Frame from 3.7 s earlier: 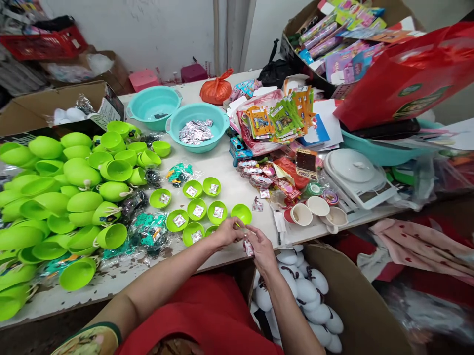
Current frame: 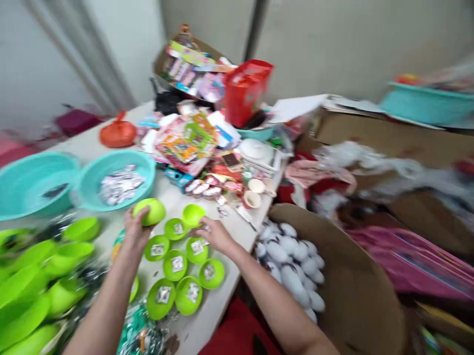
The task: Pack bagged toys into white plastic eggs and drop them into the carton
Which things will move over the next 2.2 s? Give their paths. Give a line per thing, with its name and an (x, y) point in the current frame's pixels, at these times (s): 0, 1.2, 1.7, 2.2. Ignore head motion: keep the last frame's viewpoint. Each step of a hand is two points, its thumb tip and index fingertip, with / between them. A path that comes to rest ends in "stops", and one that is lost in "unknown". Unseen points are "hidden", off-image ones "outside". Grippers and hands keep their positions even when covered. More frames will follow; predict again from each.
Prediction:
green plastic egg half: hidden (47, 321) (98, 263) (127, 229)
left hand: (146, 205)/(134, 202) (30, 323)/(39, 306) unknown
right hand: (191, 233)/(190, 228) (125, 263)/(138, 252) unknown

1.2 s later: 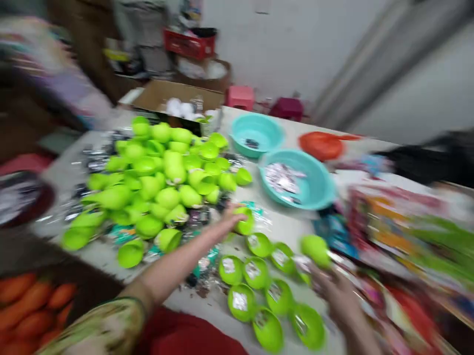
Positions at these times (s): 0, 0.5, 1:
green plastic egg half: (244, 220) (267, 221) (287, 223)

